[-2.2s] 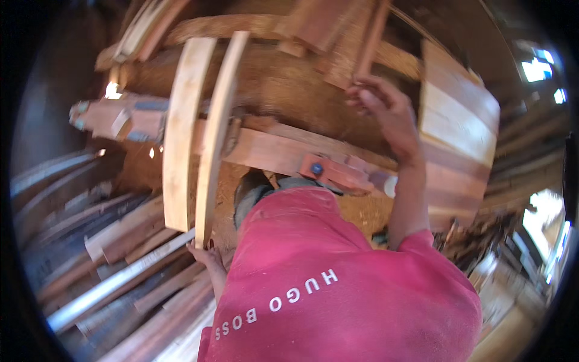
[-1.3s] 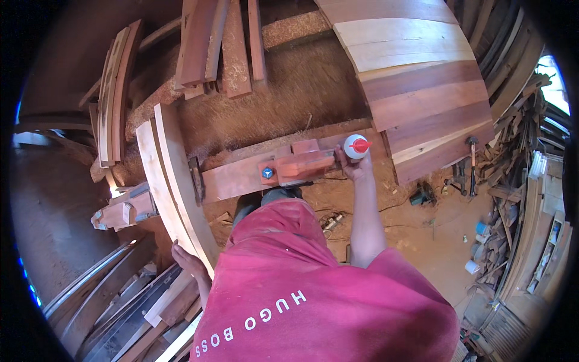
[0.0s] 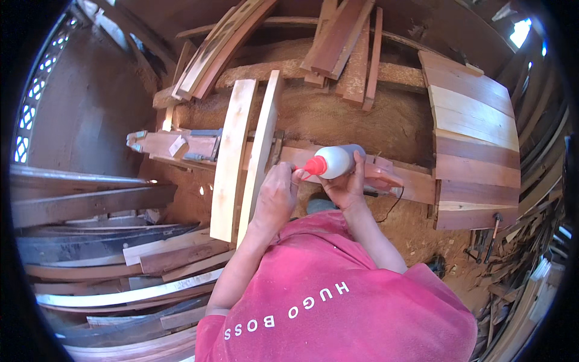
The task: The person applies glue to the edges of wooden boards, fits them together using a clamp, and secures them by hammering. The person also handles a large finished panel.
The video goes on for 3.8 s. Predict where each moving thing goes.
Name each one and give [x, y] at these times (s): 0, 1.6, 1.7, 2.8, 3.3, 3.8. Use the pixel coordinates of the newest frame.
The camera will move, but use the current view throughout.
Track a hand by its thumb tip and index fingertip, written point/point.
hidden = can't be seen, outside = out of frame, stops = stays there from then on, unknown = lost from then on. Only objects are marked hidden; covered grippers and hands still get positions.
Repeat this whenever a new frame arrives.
glue bottle with red nozzle: [335, 161] [266, 143] [262, 149] [246, 221] [247, 219] [256, 200]
left hand: [301, 173]/[294, 172] [245, 275]/[255, 268] [250, 276]/[259, 270] [271, 304]/[283, 298] [272, 302]/[283, 297] [269, 297]/[281, 292]
right hand: [360, 152]/[337, 150] [271, 127]/[266, 133] [265, 135]/[261, 140] [241, 225]/[245, 205] [243, 223]/[246, 204] [252, 200]/[257, 182]

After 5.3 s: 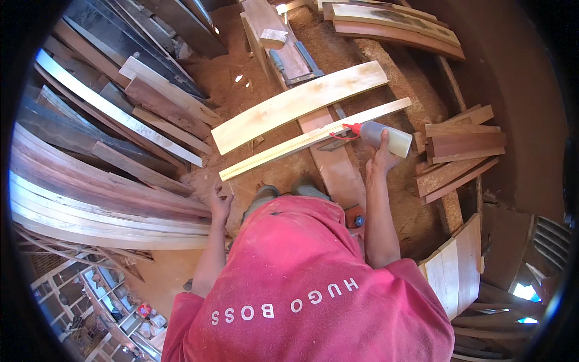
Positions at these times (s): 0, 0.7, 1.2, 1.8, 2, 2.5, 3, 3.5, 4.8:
glue bottle with red nozzle: [383, 138] [413, 131] [422, 134] [424, 132] [425, 135] [419, 149] [300, 211] [304, 248] [377, 292]
left hand: [233, 194]/[217, 183] [231, 182]/[225, 177] [229, 183]/[222, 178] [230, 183]/[224, 180] [230, 183]/[226, 181] [243, 197]/[244, 199] [300, 228]/[316, 189] [301, 253]/[314, 223] [357, 293]/[375, 270]
right hand: [385, 131]/[397, 136] [413, 124]/[424, 131] [428, 128]/[428, 144] [432, 128]/[421, 147] [433, 132]/[420, 145] [428, 164]/[418, 150] [329, 208]/[300, 194] [344, 276]/[359, 266] [367, 301]/[393, 291]

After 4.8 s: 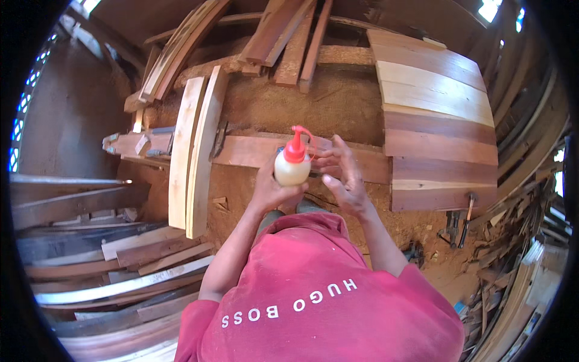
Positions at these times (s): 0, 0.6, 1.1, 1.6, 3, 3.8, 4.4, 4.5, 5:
glue bottle with red nozzle: [292, 164] [382, 156] [378, 162] [376, 167] stops
left hand: [307, 188]/[296, 158] [276, 187]/[271, 174] [231, 244]/[233, 243] [223, 242]/[220, 242] [200, 232]/[207, 236] [205, 229]/[215, 235] stops
right hand: [320, 181]/[326, 147] [365, 163]/[379, 154] [362, 169]/[390, 162] [366, 180]/[382, 179] [223, 73]/[227, 72] [222, 76]/[225, 75] [223, 75]/[224, 75] [225, 75]/[226, 75] [221, 76]/[220, 76]

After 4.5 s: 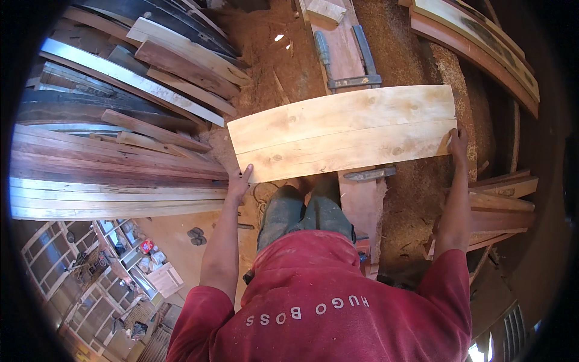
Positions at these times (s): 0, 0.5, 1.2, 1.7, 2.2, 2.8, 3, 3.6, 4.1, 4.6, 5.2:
pale wooden board: [348, 151] [347, 150] [364, 145] stops
left hand: [251, 165]/[251, 170] [250, 165]/[249, 168] [296, 105]/[288, 96] [339, 86]/[319, 86] [339, 89]/[319, 82] [355, 81]/[364, 64] [366, 81]/[383, 77] [371, 84]/[385, 81] [368, 77]/[381, 74] [369, 86]/[377, 79] [366, 84]/[377, 81]
right hand: [453, 129]/[452, 125] [453, 129]/[452, 123] [408, 177]/[408, 177] [366, 176]/[366, 178] [361, 174]/[363, 176] [360, 176]/[361, 178] [361, 175]/[360, 178] [374, 177]/[373, 178] [372, 171]/[369, 172] [373, 175]/[370, 177] [374, 176]/[372, 179]

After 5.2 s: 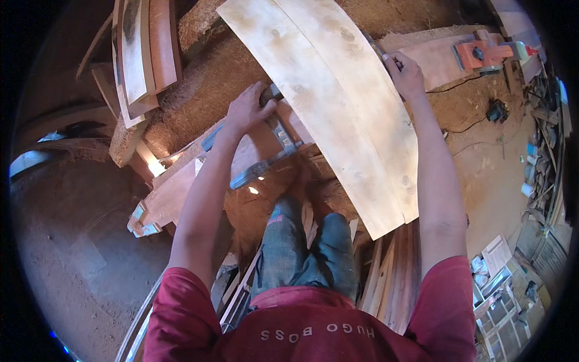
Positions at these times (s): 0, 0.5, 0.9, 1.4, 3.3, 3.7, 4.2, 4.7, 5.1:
left hand: [277, 103]/[266, 89] [275, 107]/[266, 98] [276, 107]/[265, 100] [275, 108]/[264, 100] [272, 121]/[277, 103] [267, 130]/[273, 113] [266, 131]/[273, 112] unknown
right hand: [385, 58]/[387, 58] [389, 62]/[391, 64] [391, 63]/[391, 66] [390, 64]/[391, 65] [394, 66]/[397, 64] [260, 189]/[265, 177] [242, 175]/[255, 163] [239, 182]/[255, 166] [238, 180]/[251, 169]

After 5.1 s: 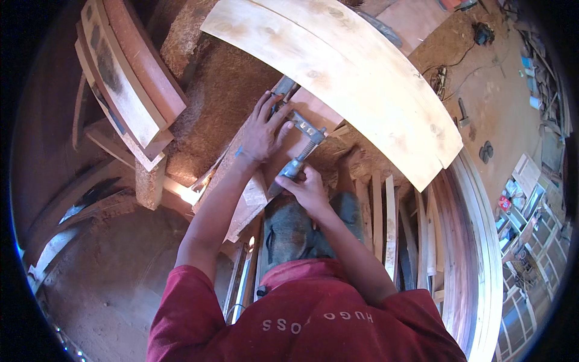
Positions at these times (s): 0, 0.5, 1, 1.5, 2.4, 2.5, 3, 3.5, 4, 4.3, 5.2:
metal bar clamp with blue handle: [305, 126] [306, 126] [305, 125] [299, 119] [305, 125] [304, 125] [304, 125] [297, 119] stops
small wooden block: [253, 197] [254, 197] [261, 212] [330, 139] [336, 119] stops
left hand: [293, 125]/[292, 105] [292, 125]/[292, 106] [291, 124]/[292, 104] [291, 124]/[292, 104] [292, 124]/[291, 105] [291, 124]/[290, 105] [291, 125]/[292, 106] [288, 121]/[263, 102] [274, 117]/[264, 112] [274, 114]/[263, 112] [279, 118]/[260, 108]
right hand: [280, 177]/[287, 163] [256, 211]/[277, 196] [269, 229]/[282, 211] [346, 156]/[353, 140] [350, 135]/[346, 137] [349, 134]/[345, 137] [288, 180]/[300, 177] [282, 181]/[289, 177] [277, 183]/[285, 178] [278, 182]/[284, 175] [280, 176]/[285, 174]

